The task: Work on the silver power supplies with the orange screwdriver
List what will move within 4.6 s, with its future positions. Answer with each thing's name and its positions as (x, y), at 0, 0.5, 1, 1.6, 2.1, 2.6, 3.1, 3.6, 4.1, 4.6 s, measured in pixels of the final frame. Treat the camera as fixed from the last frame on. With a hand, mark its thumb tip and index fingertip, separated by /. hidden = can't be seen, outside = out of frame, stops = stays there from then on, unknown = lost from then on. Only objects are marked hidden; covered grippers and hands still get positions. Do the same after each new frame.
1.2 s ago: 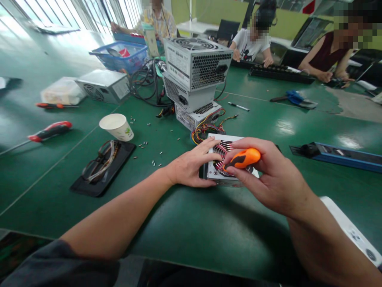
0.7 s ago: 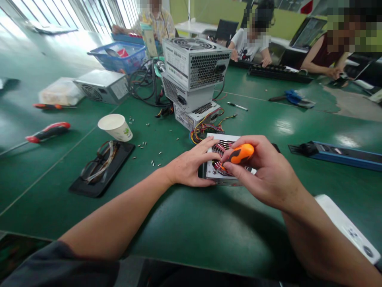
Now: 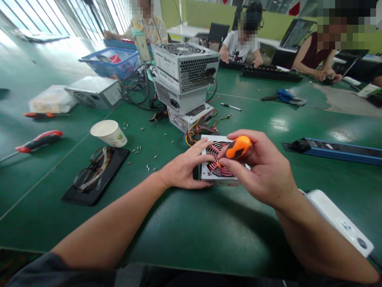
orange and black screwdriver: (233, 151) (234, 149) (226, 158) (218, 157) (229, 148) (222, 155) (282, 146) (283, 152) (287, 167) (290, 178)
right hand: (222, 164)/(226, 138) (223, 163)/(227, 139) (218, 171)/(212, 147) (214, 169)/(206, 134) (221, 161)/(222, 125) (218, 168)/(210, 134) (270, 154)/(275, 135) (273, 162)/(272, 152) (279, 177)/(270, 169) unknown

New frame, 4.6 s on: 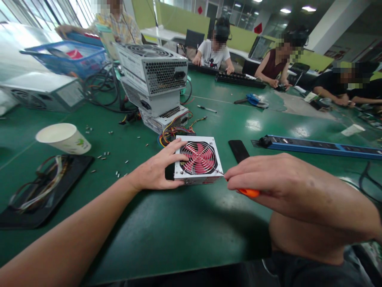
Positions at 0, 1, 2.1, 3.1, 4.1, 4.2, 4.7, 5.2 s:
orange and black screwdriver: (243, 167) (247, 188) (232, 151) (232, 150) (241, 143) (242, 145) (238, 159) (231, 148)

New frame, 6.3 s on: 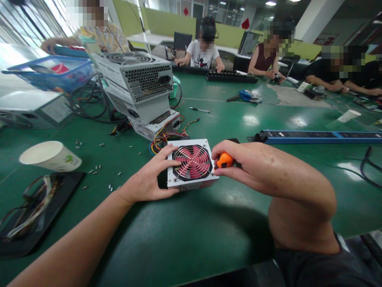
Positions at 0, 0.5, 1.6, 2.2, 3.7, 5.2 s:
orange and black screwdriver: (223, 162) (232, 153) (226, 153) (229, 147) (220, 142) (192, 165)
right hand: (217, 170)/(212, 161) (224, 163)/(220, 148) (220, 160)/(219, 154) (220, 151)/(224, 147) (211, 146)/(218, 144) (181, 176)/(183, 160)

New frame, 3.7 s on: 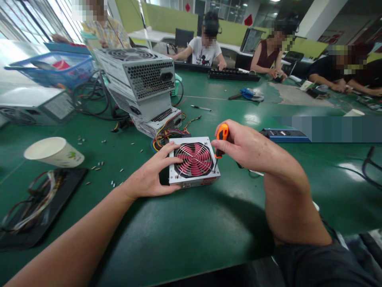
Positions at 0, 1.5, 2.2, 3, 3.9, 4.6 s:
orange and black screwdriver: (221, 140) (195, 161) (192, 164) (199, 152) (192, 152) (230, 122)
left hand: (178, 185)/(184, 161) (177, 189)/(184, 162) (179, 189)/(183, 167) (180, 187)/(186, 172) (180, 186)/(186, 171) (178, 188)/(180, 173)
right hand: (213, 143)/(220, 141) (183, 172)/(185, 156) (178, 176)/(180, 166) (183, 163)/(187, 147) (179, 162)/(184, 148) (220, 118)/(228, 114)

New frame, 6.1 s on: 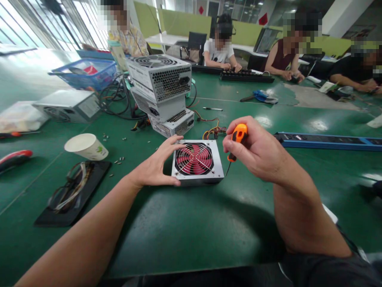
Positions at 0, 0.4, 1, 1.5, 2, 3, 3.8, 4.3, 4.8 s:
orange and black screwdriver: (236, 141) (233, 145) (226, 159) (226, 149) (229, 139) (204, 161) (206, 161) (204, 169) (206, 157)
left hand: (181, 184)/(186, 147) (177, 190)/(188, 150) (177, 188)/(187, 151) (176, 189)/(188, 151) (172, 192)/(186, 150) (183, 195)/(186, 174) (185, 191)/(192, 169) (184, 190)/(191, 172) (185, 190)/(193, 169)
right hand: (224, 144)/(228, 135) (220, 153)/(223, 143) (215, 169)/(213, 159) (214, 158)/(217, 149) (219, 146)/(223, 131) (198, 172)/(195, 156) (200, 172)/(196, 158) (200, 178)/(194, 168) (198, 171)/(198, 152)

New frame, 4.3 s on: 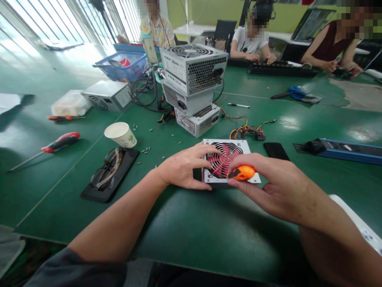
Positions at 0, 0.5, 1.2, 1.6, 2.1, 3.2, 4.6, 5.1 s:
orange and black screwdriver: (240, 174) (247, 162) (242, 165) (251, 165) (257, 177) (237, 175) (248, 168) (255, 174)
round wire fan grille: (226, 159) (226, 159) (226, 159) (226, 159) (226, 159) (227, 160) (232, 162) (234, 162)
left hand: (209, 190)/(217, 172) (209, 190)/(219, 170) (210, 190)/(219, 169) (210, 188)/(218, 171) (210, 185)/(217, 177) (216, 186)/(216, 177) (217, 191)/(215, 177) (218, 193)/(214, 177)
right hand: (234, 183)/(229, 171) (234, 175)/(238, 155) (230, 176)/(232, 156) (236, 176)/(240, 156) (250, 183)/(239, 180) (234, 179)/(235, 178) (243, 181)/(243, 167) (254, 178)/(250, 174)

